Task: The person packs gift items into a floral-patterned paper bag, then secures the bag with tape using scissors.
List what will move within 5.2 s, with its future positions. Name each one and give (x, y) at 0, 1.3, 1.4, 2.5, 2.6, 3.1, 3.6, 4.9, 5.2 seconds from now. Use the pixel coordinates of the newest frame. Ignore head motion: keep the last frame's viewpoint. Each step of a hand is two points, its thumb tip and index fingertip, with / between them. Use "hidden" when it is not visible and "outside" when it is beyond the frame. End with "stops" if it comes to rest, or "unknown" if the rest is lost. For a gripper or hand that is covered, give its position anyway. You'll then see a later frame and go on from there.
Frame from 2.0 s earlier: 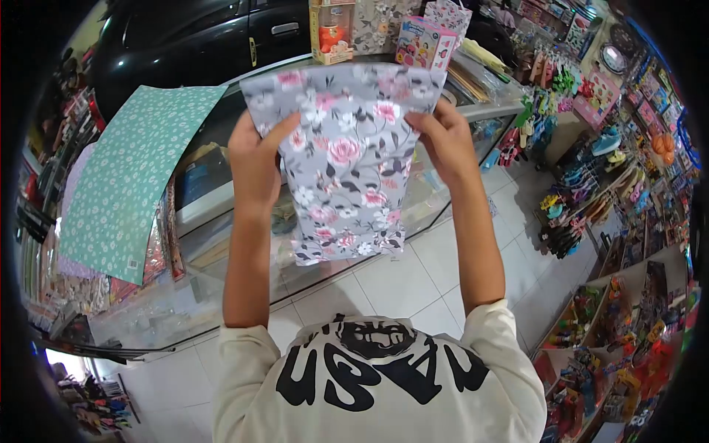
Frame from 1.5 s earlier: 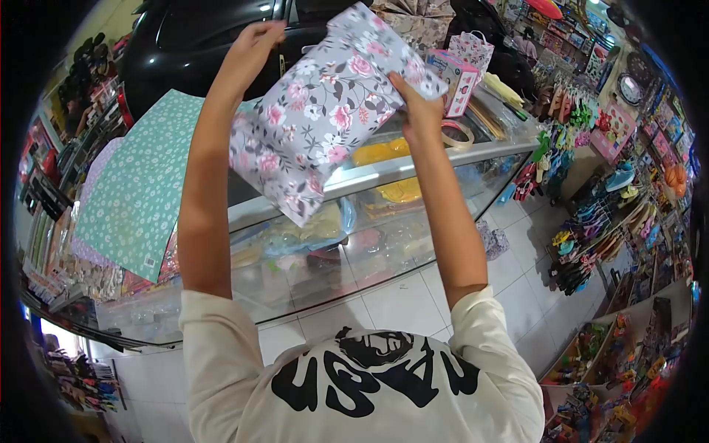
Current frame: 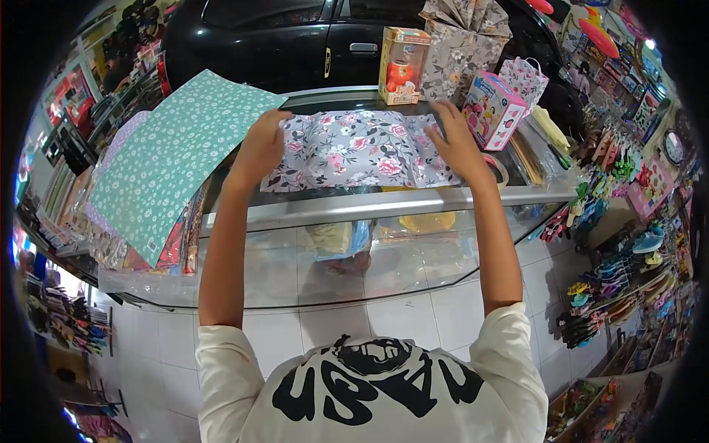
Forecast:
gray floral paper gift bag: (360, 151) (362, 150) (361, 149) (364, 149) (363, 149) (361, 147) (359, 149) (361, 118) (366, 116)
left hand: (282, 132)/(283, 112) (269, 161)/(291, 151) (271, 160)/(291, 146) (326, 123)/(324, 122) (314, 97)/(307, 104) (315, 99)/(327, 107) (296, 140)/(286, 150) (308, 131)/(301, 118) (317, 135)/(306, 115)
right hand: (423, 135)/(433, 106) (455, 166)/(437, 155) (464, 165)/(440, 152) (405, 104)/(405, 108) (412, 88)/(406, 94) (421, 89)/(405, 98) (416, 138)/(417, 134) (417, 131)/(423, 118) (417, 130)/(420, 122)

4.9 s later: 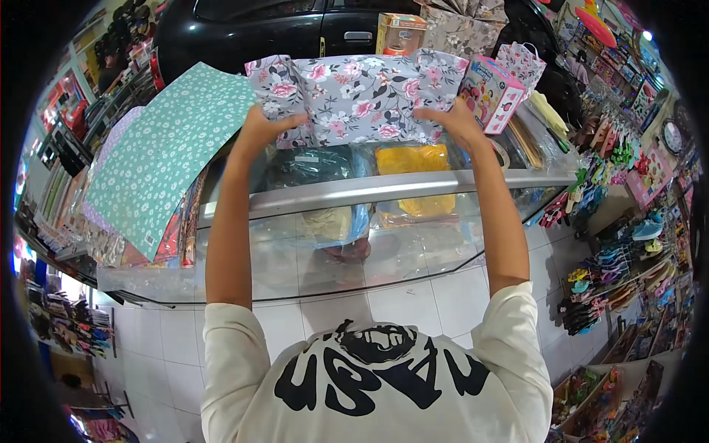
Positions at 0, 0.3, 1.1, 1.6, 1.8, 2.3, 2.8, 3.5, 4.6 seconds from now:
gray floral paper gift bag: (358, 101) (363, 100) (364, 135) (357, 133) (356, 134) (358, 131) (369, 109) (406, 111) (412, 107)
left hand: (305, 116)/(297, 103) (314, 119)/(302, 100) (271, 150)/(289, 124) (311, 173)/(311, 161) (320, 166)/(314, 159) (313, 147)/(307, 147) (375, 91)/(316, 54) (392, 91)/(388, 77) (400, 95)/(398, 88)
right hand: (415, 113)/(421, 101) (415, 113)/(418, 105) (460, 148)/(437, 129) (411, 172)/(420, 153) (411, 170)/(419, 154) (404, 184)/(415, 165) (379, 99)/(373, 85) (417, 96)/(413, 82) (418, 107)/(420, 95)

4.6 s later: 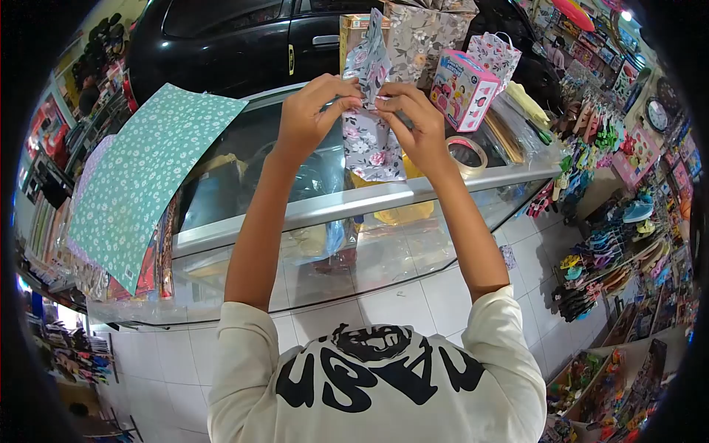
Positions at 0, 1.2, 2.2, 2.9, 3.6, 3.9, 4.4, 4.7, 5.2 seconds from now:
gray floral paper gift bag: (371, 116) (372, 116) (370, 125) (372, 117) (375, 117) (359, 94) (371, 101) (362, 105) (364, 128)
left hand: (356, 105)/(354, 97) (375, 116)/(372, 96) (362, 109)/(361, 98) (368, 109)/(352, 83) (355, 96)/(353, 90) (321, 78)/(317, 70) (340, 100)/(325, 72) (323, 88)/(306, 62) (355, 112)/(348, 101)
right hand: (378, 115)/(378, 102) (377, 104)/(392, 103) (384, 112)/(378, 100) (389, 114)/(387, 84) (382, 106)/(380, 96) (353, 112)/(347, 81) (432, 64)/(442, 56) (387, 99)/(392, 80) (373, 105)/(370, 88)

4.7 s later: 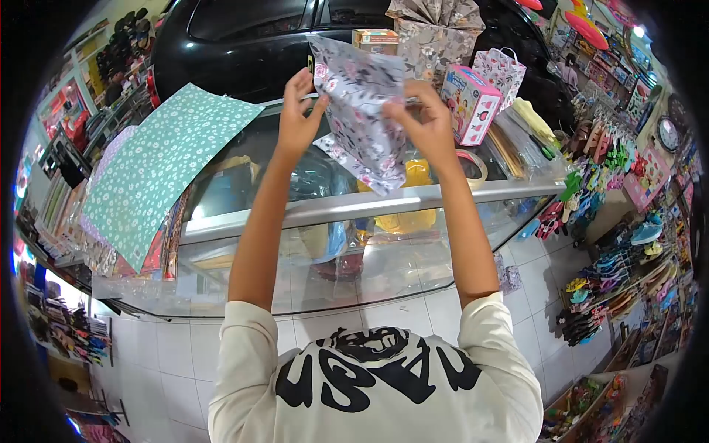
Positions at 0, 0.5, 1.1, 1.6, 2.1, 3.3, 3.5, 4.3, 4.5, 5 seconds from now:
gray floral paper gift bag: (363, 114) (361, 134) (377, 138) (385, 138) (391, 135) (370, 136) (368, 134) (334, 137) (334, 155) (334, 138)
left hand: (329, 97)/(315, 73) (354, 119)/(347, 109) (379, 122)/(379, 110) (385, 124)/(393, 113) (393, 123)/(399, 112) (297, 79)/(304, 70) (319, 114)/(314, 79) (301, 170)/(268, 132) (283, 210)/(301, 157) (268, 149)/(267, 139)
right hand: (386, 109)/(391, 92) (369, 113)/(366, 97) (404, 122)/(396, 107) (412, 130)/(403, 114) (410, 99)/(420, 101) (430, 98)/(431, 108) (429, 99)/(433, 85) (379, 173)/(390, 145) (379, 175)/(385, 149) (398, 159)/(397, 143)

